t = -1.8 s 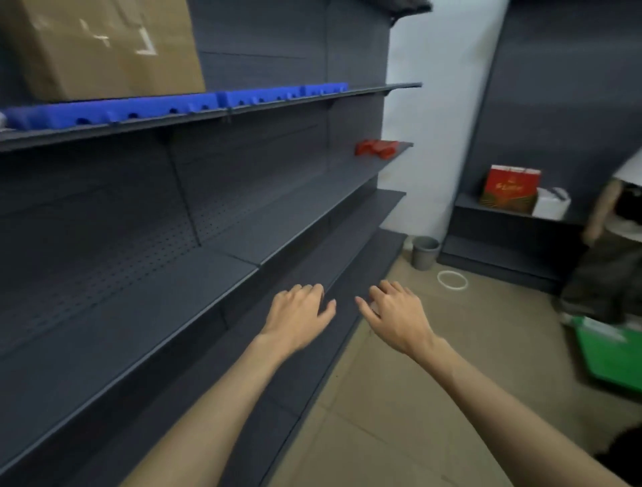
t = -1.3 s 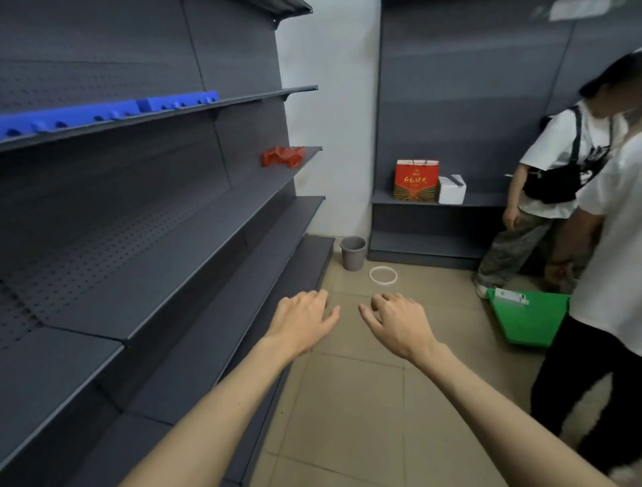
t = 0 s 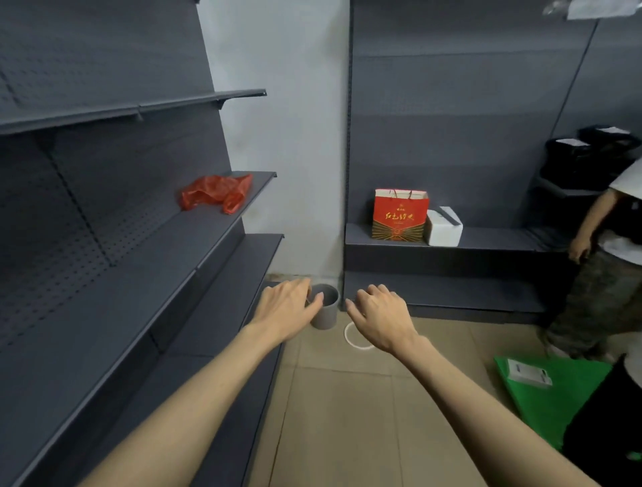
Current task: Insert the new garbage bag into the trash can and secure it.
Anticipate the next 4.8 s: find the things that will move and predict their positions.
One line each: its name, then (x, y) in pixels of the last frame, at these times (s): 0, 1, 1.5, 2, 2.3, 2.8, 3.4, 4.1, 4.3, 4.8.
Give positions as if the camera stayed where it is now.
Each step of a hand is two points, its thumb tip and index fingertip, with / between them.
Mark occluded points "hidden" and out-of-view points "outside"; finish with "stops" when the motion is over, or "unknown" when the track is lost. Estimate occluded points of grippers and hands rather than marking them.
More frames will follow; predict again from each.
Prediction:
red plastic bag: (216, 193) (216, 193) (216, 193) (216, 193) (216, 193) (228, 192) (259, 174) (306, 185) (311, 194) (318, 223)
left hand: (321, 291)/(306, 295) (273, 192)/(267, 196) (220, 191)/(215, 194) (209, 180)/(201, 181) (204, 185)/(188, 184) (209, 191)/(200, 194) (245, 171)/(243, 175) (297, 174)/(290, 174) (302, 184)/(295, 184) (308, 210)/(308, 212)
right hand: (349, 299)/(363, 309) (283, 195)/(292, 203) (242, 195)/(251, 197) (233, 182)/(243, 185) (231, 186)/(244, 194) (239, 189)/(243, 189) (268, 174)/(276, 174) (310, 175)/(319, 172) (316, 187)/(323, 180) (335, 210)/(333, 212)

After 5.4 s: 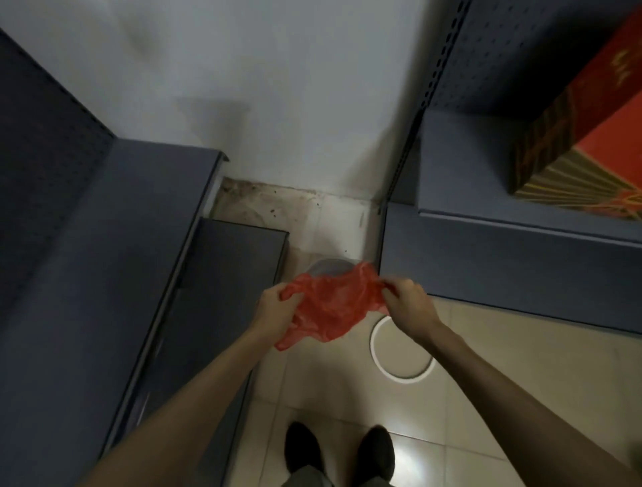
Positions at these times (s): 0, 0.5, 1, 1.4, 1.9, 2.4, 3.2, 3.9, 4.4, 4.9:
red plastic bag: (331, 303) (329, 292) (340, 290) (341, 296) (332, 295) (333, 296) (333, 301) (333, 295) (333, 290) (334, 287)
left hand: (300, 295)/(302, 294) (309, 271)/(312, 273) (326, 274)/(333, 273) (325, 283)/(326, 288) (307, 285)/(306, 287) (305, 288)/(302, 289) (300, 285)/(300, 286) (298, 279)/(299, 286) (300, 273)/(301, 279) (299, 264)/(300, 266)
right hand: (383, 290)/(370, 283) (365, 276)/(357, 276) (368, 273)/(365, 282) (366, 284)/(363, 285) (366, 282)/(368, 286) (365, 288)/(367, 292) (357, 307)/(362, 305) (368, 296)/(371, 303) (371, 275)/(372, 283) (368, 275)/(370, 281)

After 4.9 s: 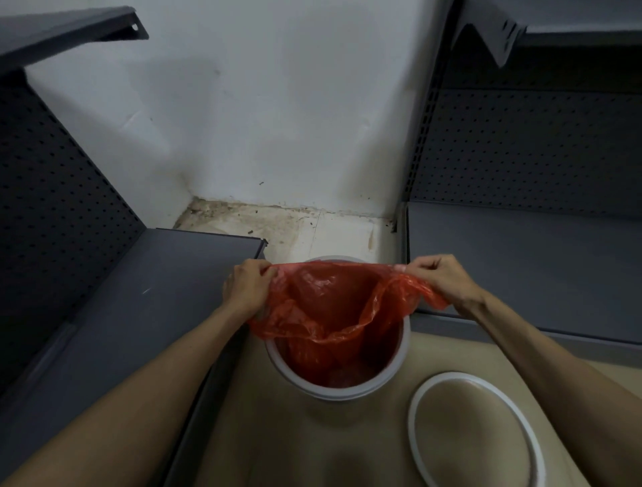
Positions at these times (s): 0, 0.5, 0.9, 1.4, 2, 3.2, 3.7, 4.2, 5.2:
left hand: (273, 262)/(277, 270) (277, 261)/(278, 268) (286, 262)/(281, 274) (278, 281)/(277, 269) (274, 254)/(277, 260) (303, 335)/(292, 275) (306, 317)/(296, 270) (318, 293)/(305, 257) (316, 310)/(305, 275)
right hand: (399, 270)/(402, 283) (398, 256)/(404, 276) (400, 256)/(404, 273) (403, 276)/(418, 289) (389, 247)/(397, 267) (397, 296)/(394, 289) (374, 287)/(389, 315) (397, 294)/(400, 293) (414, 289)/(396, 287)

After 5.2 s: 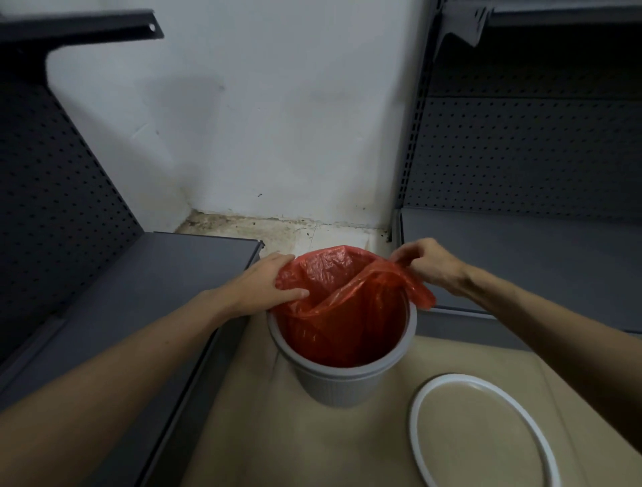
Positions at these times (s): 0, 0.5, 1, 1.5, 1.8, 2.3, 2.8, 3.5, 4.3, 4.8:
red plastic bag: (343, 301) (342, 302) (340, 306) (340, 305) (337, 305) (336, 313) stops
white plastic ring: (483, 441) (483, 441) (483, 441) (483, 441) (483, 441) (483, 441) (483, 441) (483, 441) (465, 447) (548, 398)
left hand: (312, 291)/(302, 262) (314, 323)/(299, 270) (305, 355)/(294, 277) (278, 362)/(291, 326) (269, 351)/(270, 341) (277, 375)/(265, 381) (272, 381)/(264, 387) (485, 341)/(471, 333) (423, 406)/(417, 395) (484, 339)/(478, 336)
right hand: (409, 272)/(391, 271) (404, 294)/(385, 272) (382, 329)/(388, 290) (405, 353)/(400, 330) (414, 349)/(419, 341) (416, 388)/(419, 394) (421, 392)/(417, 386) (544, 373)/(547, 373) (549, 466)/(550, 446) outside

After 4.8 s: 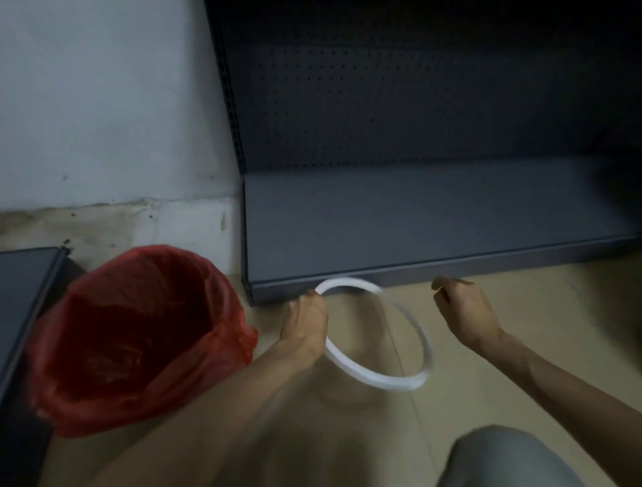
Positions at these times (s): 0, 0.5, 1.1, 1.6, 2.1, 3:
white plastic ring: (371, 333) (380, 316) (124, 307) (131, 335) (129, 337) (122, 346)
left hand: (310, 305)/(310, 301) (294, 296)/(299, 290) (28, 303)/(28, 272) (44, 344)/(34, 308) (45, 349)/(15, 306) (46, 354)/(14, 313)
right hand: (443, 297)/(440, 296) (438, 300)/(440, 299) (220, 260)/(208, 235) (208, 286)/(203, 269) (206, 297)/(199, 271) (192, 306)/(194, 269)

